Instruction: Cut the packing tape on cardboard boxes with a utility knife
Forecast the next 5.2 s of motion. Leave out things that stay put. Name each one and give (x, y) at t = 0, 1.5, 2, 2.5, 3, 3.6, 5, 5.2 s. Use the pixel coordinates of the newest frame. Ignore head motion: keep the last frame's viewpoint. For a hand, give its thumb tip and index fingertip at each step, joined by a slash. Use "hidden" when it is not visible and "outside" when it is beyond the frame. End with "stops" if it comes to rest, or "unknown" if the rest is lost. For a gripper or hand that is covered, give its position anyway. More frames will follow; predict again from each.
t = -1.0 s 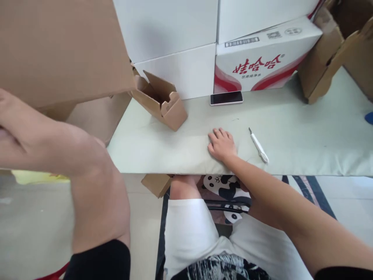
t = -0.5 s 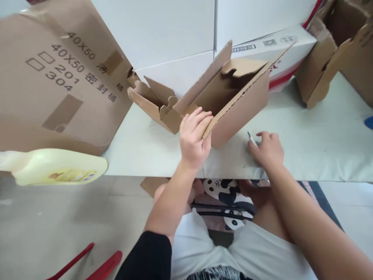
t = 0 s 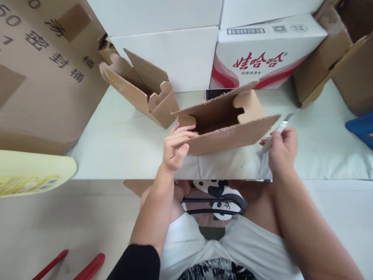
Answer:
plain brown taped cardboard box: (223, 122) (223, 122) (226, 126) (224, 108) (230, 115) (238, 121) (232, 122) (233, 122)
white utility knife: (277, 133) (276, 120) (269, 120) (277, 125) (287, 122) (286, 121) (276, 121) (275, 121)
left hand: (189, 144)/(197, 144) (191, 125)/(190, 123) (195, 128)/(195, 125) (177, 117)/(182, 119) (201, 134)/(203, 140) (210, 134)/(205, 143) (206, 135)/(202, 139) (206, 135)/(202, 141)
right hand: (274, 131)/(275, 132) (265, 117)/(257, 118) (256, 124)/(254, 124) (278, 116)/(261, 116) (271, 124)/(259, 117) (270, 117)/(259, 117) (259, 121)/(256, 122) (259, 122)/(255, 122)

